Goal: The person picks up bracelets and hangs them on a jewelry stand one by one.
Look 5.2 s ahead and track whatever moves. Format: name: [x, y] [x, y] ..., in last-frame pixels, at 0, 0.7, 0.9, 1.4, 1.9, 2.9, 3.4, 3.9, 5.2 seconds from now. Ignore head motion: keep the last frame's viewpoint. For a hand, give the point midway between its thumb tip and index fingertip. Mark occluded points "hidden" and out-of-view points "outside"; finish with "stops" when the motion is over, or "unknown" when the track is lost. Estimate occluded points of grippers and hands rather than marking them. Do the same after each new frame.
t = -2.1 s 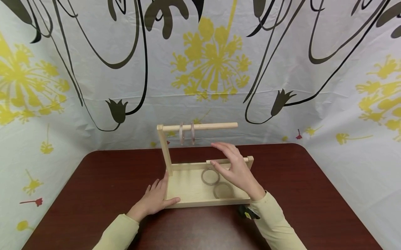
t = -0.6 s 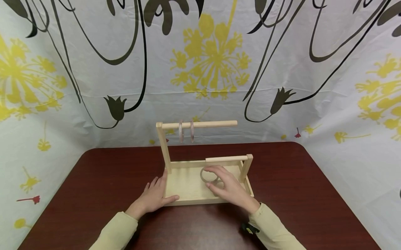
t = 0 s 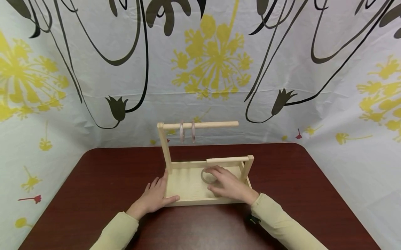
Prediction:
translucent pale pink bangle: [210, 175] [208, 176] [205, 179] [200, 183] [199, 184] [198, 183] [198, 186] [203, 190] [222, 169]
right hand: [210, 179] [209, 177] [206, 179] [200, 184] [198, 186] [197, 183] [197, 187] [202, 190] [222, 169]

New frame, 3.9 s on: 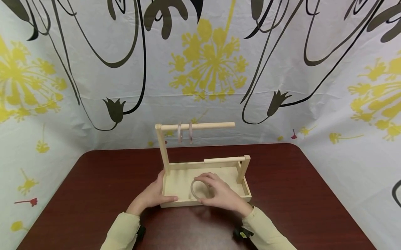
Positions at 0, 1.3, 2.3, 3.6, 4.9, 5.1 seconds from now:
translucent pale pink bangle: [200, 190] [219, 169] [239, 151] [231, 130] [212, 131] [210, 131]
right hand: [199, 190] [219, 168] [240, 151] [230, 127] [213, 129] [212, 129]

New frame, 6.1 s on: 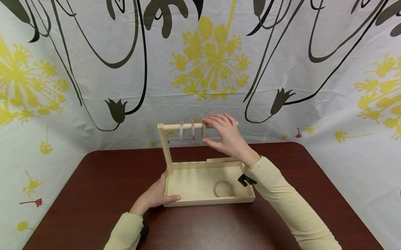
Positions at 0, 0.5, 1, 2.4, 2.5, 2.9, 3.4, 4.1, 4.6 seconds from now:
right hand: [206, 130] [207, 130] [211, 138] [220, 169] [220, 171] [222, 178] [224, 184] [225, 187] [225, 188]

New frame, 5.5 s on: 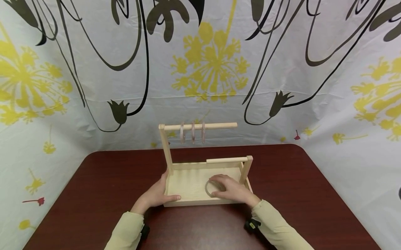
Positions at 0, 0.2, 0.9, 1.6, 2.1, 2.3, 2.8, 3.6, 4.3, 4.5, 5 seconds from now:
translucent grayish bangle: [214, 188] [211, 188] [201, 188] [197, 188] [196, 187] [196, 187] [194, 186] [193, 183] [191, 179] [194, 176] [208, 164]
right hand: [214, 187] [211, 187] [199, 188] [196, 188] [196, 188] [196, 188] [194, 185] [192, 183] [190, 179] [193, 175] [208, 163]

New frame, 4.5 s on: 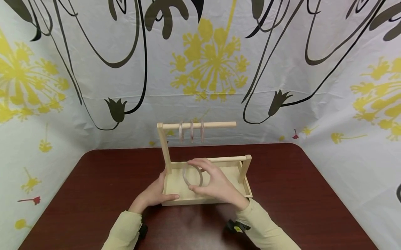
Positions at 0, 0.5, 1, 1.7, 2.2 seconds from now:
translucent grayish bangle: [193, 176] [206, 163] [231, 145] [231, 129] [220, 128]
right hand: [192, 175] [207, 163] [231, 143] [231, 127] [223, 126]

